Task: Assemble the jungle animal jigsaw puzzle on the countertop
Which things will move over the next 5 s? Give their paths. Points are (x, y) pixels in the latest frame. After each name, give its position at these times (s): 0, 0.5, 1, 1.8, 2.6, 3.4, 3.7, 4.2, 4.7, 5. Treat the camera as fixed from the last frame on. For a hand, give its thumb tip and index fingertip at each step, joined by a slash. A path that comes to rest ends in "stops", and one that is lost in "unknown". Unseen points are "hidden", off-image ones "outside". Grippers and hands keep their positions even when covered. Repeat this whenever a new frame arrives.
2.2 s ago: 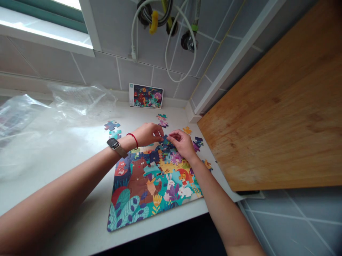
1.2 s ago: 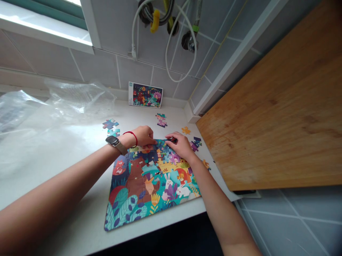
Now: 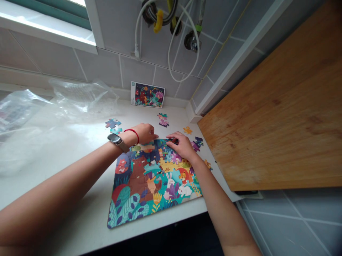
blue puzzle piece with pink and teal marks: (113, 124) (113, 124) (113, 124) (113, 124) (113, 124) (113, 124) (117, 122) (118, 124) (123, 124) (127, 123)
right hand: (167, 142)/(166, 138) (167, 143)/(168, 135) (187, 126)/(184, 129) (190, 124)/(186, 129) (188, 125)/(185, 129) (187, 131)/(189, 128) (184, 133)/(185, 131) (195, 126)/(191, 128) (199, 128)/(195, 126) (196, 126)/(195, 126)

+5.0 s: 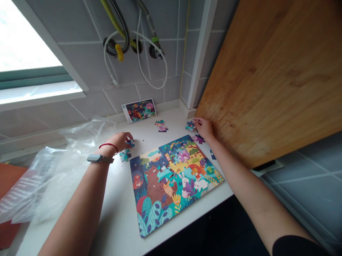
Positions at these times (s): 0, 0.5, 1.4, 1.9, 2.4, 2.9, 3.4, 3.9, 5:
teal puzzle piece with orange back: (190, 126) (178, 130) (158, 151) (154, 152) (154, 152) (155, 152) (171, 144) (189, 130) hidden
navy puzzle piece with orange patch: (213, 154) (213, 154) (213, 154) (213, 154) (213, 154) (213, 154) (213, 154) (213, 154) (167, 145)
left hand: (129, 147)/(132, 141) (151, 139)/(150, 137) (156, 148)/(158, 153) (154, 151)/(151, 153) (155, 150)/(152, 152) (155, 150)/(153, 151) (169, 145)/(167, 149) (176, 151)/(176, 149) (153, 139)/(155, 136)
right hand: (192, 121)/(191, 121) (179, 129)/(181, 125) (171, 142)/(170, 141) (171, 141)/(170, 141) (170, 142)/(170, 143) (170, 143)/(169, 143) (172, 142)/(170, 139) (188, 125)/(191, 125) (166, 146)/(168, 138)

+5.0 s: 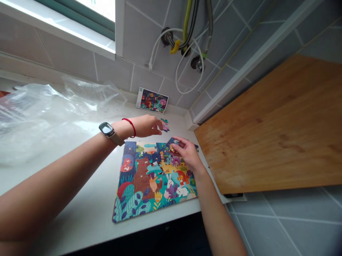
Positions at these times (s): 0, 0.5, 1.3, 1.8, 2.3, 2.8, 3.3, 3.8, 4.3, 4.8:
navy puzzle piece with orange patch: (173, 144) (156, 145) (152, 148) stops
left hand: (161, 133)/(161, 131) (153, 140)/(157, 140) (152, 144)/(153, 143) (151, 146)/(154, 143) (150, 146)/(153, 143) (150, 147)/(148, 143) (151, 147)/(149, 143) (150, 146)/(147, 143) (150, 145)/(146, 142) (145, 142)/(145, 140)
right hand: (172, 145)/(172, 139) (158, 144)/(162, 145) (155, 150)/(153, 149) (154, 150)/(153, 151) (154, 152)/(152, 152) (156, 150)/(152, 150) stops

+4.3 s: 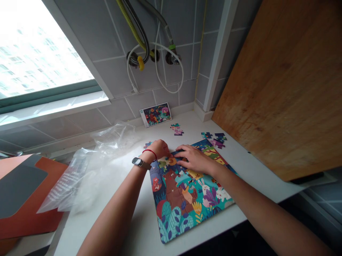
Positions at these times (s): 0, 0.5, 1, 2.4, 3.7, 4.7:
blue puzzle piece with pink and teal marks: (148, 145) hidden hidden (150, 146) (165, 142) (169, 143)
left hand: (171, 156)/(167, 154) (164, 155)/(165, 153) (157, 157)/(158, 154) (149, 145)/(144, 145) (166, 147)/(161, 142) (171, 140)/(170, 140)

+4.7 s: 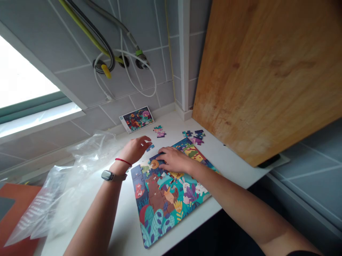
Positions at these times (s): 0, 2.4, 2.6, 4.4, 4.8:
teal puzzle piece with orange back: (188, 134) (195, 131) (194, 130) (203, 144) (203, 144)
dark navy and purple puzzle piece: (199, 133) (199, 133) (199, 133) (202, 129) (170, 135)
left hand: (152, 144)/(152, 143) (199, 137)/(199, 129) (196, 138)/(198, 128) (205, 130)/(200, 126) (175, 134)/(168, 133)

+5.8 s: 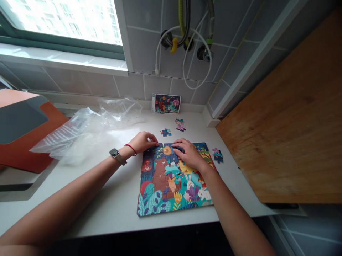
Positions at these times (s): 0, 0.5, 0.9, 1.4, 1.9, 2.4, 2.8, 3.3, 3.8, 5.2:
left hand: (158, 145)/(157, 145) (151, 153)/(155, 152) (151, 157)/(157, 153) (151, 157)/(157, 154) (152, 156)/(157, 154) (152, 157)/(157, 154) (156, 159)/(160, 154) (150, 153)/(155, 151) (142, 146)/(146, 141) (146, 150)/(146, 150)
right hand: (174, 149)/(171, 147) (170, 153)/(166, 149) (165, 158)/(159, 152) (166, 157)/(159, 152) (164, 158)/(159, 153) (171, 152)/(168, 146) (170, 152)/(166, 147) (170, 153)/(167, 147) (170, 153)/(168, 143) (192, 164)/(195, 152)

